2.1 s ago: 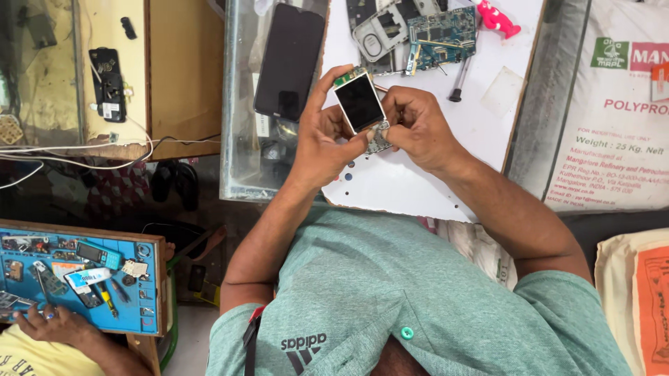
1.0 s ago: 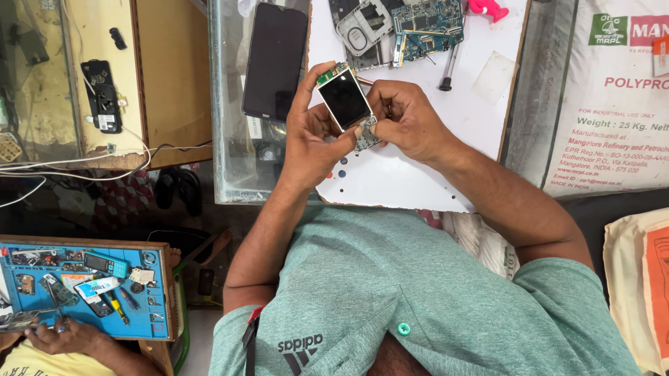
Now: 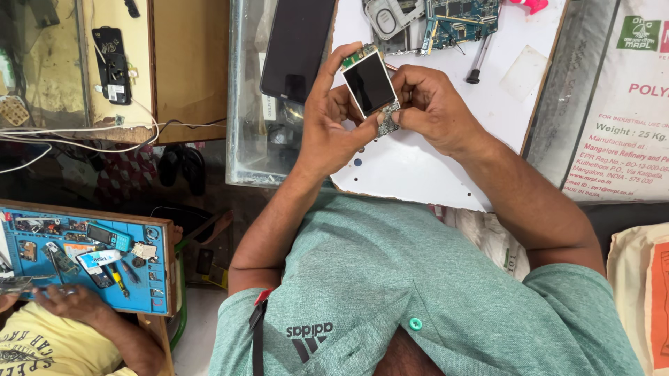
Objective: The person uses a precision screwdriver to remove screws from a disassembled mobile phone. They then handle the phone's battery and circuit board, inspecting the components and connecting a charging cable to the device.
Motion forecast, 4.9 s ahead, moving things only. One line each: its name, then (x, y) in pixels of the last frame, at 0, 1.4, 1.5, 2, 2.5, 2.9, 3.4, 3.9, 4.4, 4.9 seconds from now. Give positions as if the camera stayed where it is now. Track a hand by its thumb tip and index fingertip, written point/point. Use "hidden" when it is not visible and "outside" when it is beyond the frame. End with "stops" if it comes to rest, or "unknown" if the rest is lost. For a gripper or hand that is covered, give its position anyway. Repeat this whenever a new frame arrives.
phone circuit board with screen and battery: (373, 91) (391, 87) (392, 86) (391, 86) (387, 84) (388, 83) (395, 98) (384, 87) (394, 91) (400, 79)
left hand: (380, 116)/(352, 45) (392, 122)/(369, 40) (393, 122)/(370, 39) (390, 120)/(368, 37) (385, 119)/(363, 36) (386, 117)/(365, 36) (389, 129)/(385, 48) (382, 120)/(365, 39) (391, 123)/(379, 42) (393, 119)/(362, 35)
right hand: (394, 117)/(391, 106) (414, 103)/(410, 96) (414, 104)/(411, 95) (415, 103)/(410, 93) (407, 103)/(407, 92) (415, 87)/(412, 75) (416, 67)/(425, 32) (404, 81)/(403, 47) (408, 77)/(404, 74) (415, 65)/(422, 64)

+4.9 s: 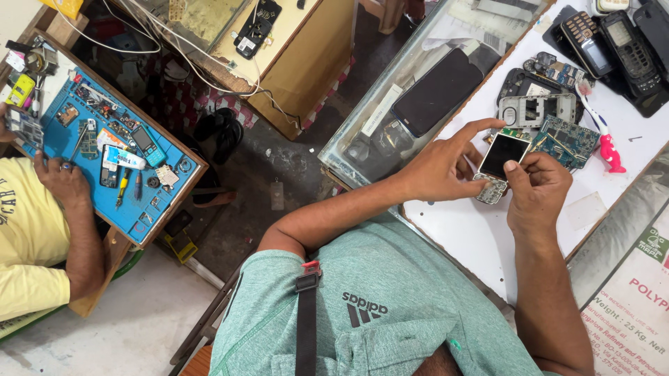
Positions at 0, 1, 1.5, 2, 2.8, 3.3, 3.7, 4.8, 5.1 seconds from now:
phone circuit board with screen and battery: (500, 166) (505, 162) (485, 162) (482, 160) (483, 164) stops
left hand: (486, 189)/(501, 121) (500, 184)/(500, 154) (480, 156)/(483, 144) (476, 159)/(479, 140) (475, 171)/(488, 138) (476, 172)/(490, 141) (475, 173)/(490, 142) (473, 175)/(490, 147) (473, 175)/(488, 148)
right hand: (510, 163)/(514, 166) (496, 163)/(512, 165) (489, 175)/(499, 153) (480, 172)/(497, 155) (466, 178)/(498, 161) (464, 179)/(495, 165) (465, 181)/(496, 166) (467, 184)/(494, 171) (465, 185)/(491, 172)

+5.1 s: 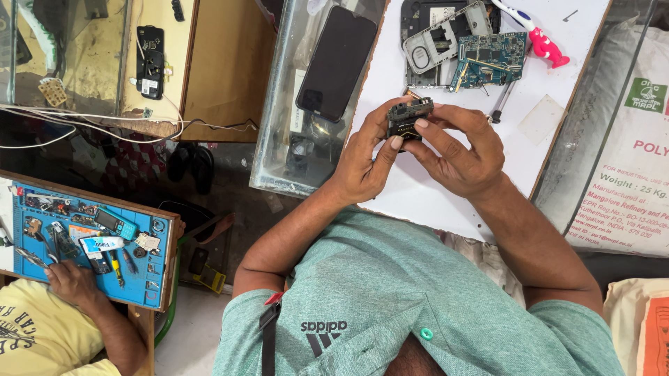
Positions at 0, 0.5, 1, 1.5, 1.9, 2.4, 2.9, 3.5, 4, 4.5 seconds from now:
phone circuit board with screen and battery: (407, 120) (407, 120) (407, 122) (407, 120) (410, 119) (416, 118) (423, 119) (430, 118) (444, 130) (444, 144)
left hand: (399, 137)/(403, 98) (398, 138)/(404, 98) (398, 139)/(404, 99) (397, 129)/(399, 90) (402, 129)/(400, 88) (410, 128)/(411, 86) (418, 133)/(420, 90) (415, 133)/(423, 94) (422, 148)/(430, 124) (429, 158)/(451, 132)
right hand: (401, 146)/(416, 124) (401, 146)/(417, 124) (401, 148)/(418, 125) (397, 148)/(417, 108) (402, 142)/(419, 105) (409, 137)/(430, 97) (419, 132)/(437, 82) (413, 134)/(435, 95) (436, 147)/(472, 81) (434, 165)/(465, 93)

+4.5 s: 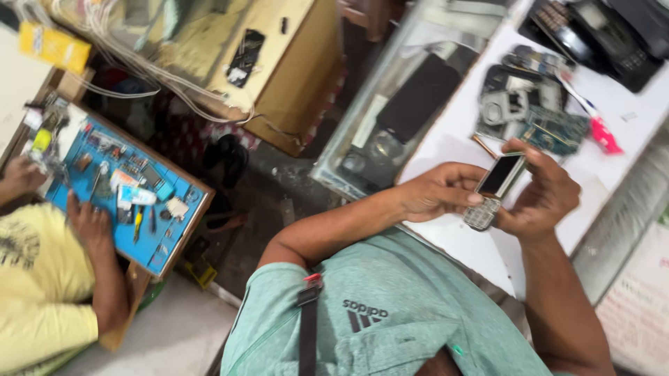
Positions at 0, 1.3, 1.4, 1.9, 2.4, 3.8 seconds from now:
phone circuit board with screen and battery: (494, 189) (521, 191) (524, 193) (527, 192) (517, 199) (510, 184)
left hand: (476, 199)/(499, 183) (528, 191)/(542, 166) (532, 183)/(547, 168) (542, 182)/(546, 178) (538, 186)/(542, 182) (529, 175)/(528, 171)
right hand: (483, 202)/(529, 149) (503, 214)/(513, 188) (507, 217)/(513, 188) (499, 208)/(495, 177) (473, 182)/(478, 158) (505, 174)/(479, 151)

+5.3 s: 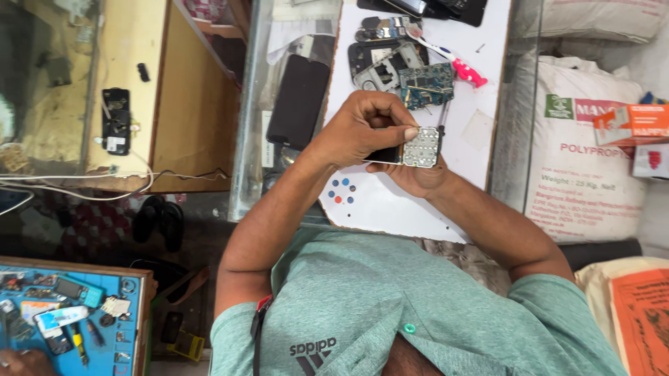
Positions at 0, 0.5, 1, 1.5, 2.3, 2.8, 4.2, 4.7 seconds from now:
phone circuit board with screen and battery: (403, 146) (406, 145) (408, 145) (407, 144) (407, 145) (410, 150) (432, 127) (463, 98)
left hand: (413, 131)/(412, 132) (415, 130)/(415, 130) (416, 131)/(416, 129) (415, 129)/(415, 126) (416, 130)/(417, 130) (420, 135)/(421, 132) (280, 138)/(265, 120) (167, 158)/(134, 167)
right hand: (421, 156)/(380, 124) (425, 147)/(387, 125) (432, 146)/(385, 124) (434, 143)/(388, 127) (432, 147)/(389, 133) (432, 148)/(379, 111) (455, 148)/(409, 111) (483, 107)/(440, 85)

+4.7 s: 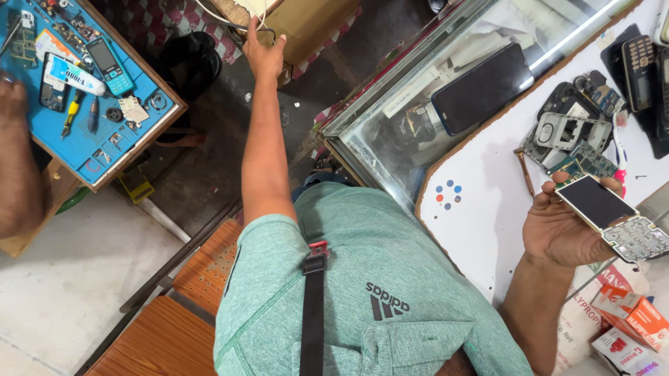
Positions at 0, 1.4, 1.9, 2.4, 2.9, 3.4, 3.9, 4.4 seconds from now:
phone circuit board with screen and battery: (610, 215) (596, 213) (593, 209) (595, 206) (592, 198) (596, 197) (603, 194) (598, 180)
white charging cables: (232, 22) hidden hidden (242, 39) (220, 85) (227, 115) (227, 137) (275, 121)
right hand: (623, 234)/(598, 190) (614, 238)/(587, 186) (609, 237)/(583, 185) (607, 234)/(584, 182) (605, 224)/(581, 175) (611, 225)/(586, 173) (627, 223)/(594, 172) (635, 212)/(584, 169)

